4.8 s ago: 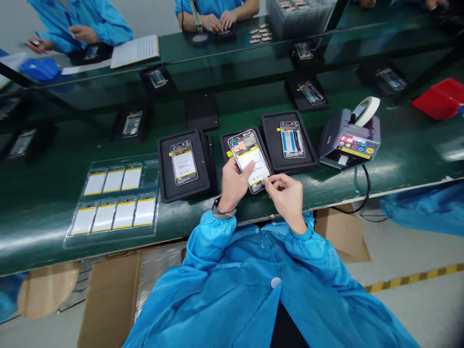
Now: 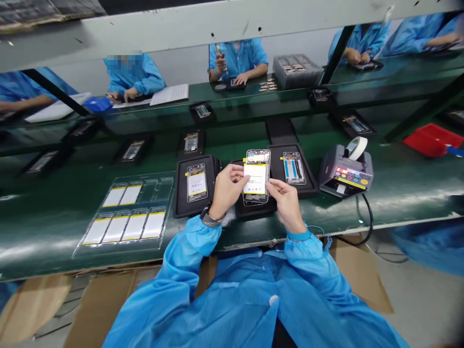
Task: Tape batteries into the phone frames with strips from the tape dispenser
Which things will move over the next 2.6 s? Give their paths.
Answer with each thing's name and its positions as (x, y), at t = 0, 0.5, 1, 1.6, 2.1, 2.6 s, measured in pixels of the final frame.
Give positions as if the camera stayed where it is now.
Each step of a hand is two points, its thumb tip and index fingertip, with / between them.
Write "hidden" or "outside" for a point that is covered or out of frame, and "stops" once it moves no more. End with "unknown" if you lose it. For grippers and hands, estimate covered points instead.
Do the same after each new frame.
phone frame with blue adhesive strips: (257, 177) (257, 177) (267, 185) (269, 188) stops
white battery with yellow edges: (254, 179) (256, 181) (266, 188) (269, 192) stops
left hand: (252, 177)/(245, 171) (255, 180)/(251, 177) (268, 185)/(262, 188) (269, 176)/(269, 183) (271, 178)/(270, 180) (272, 180)/(269, 186)
right hand: (265, 184)/(266, 180) (267, 183)/(265, 179) (273, 170)/(272, 173) (275, 175)/(273, 176) (274, 177)/(273, 176) (275, 180)/(275, 179)

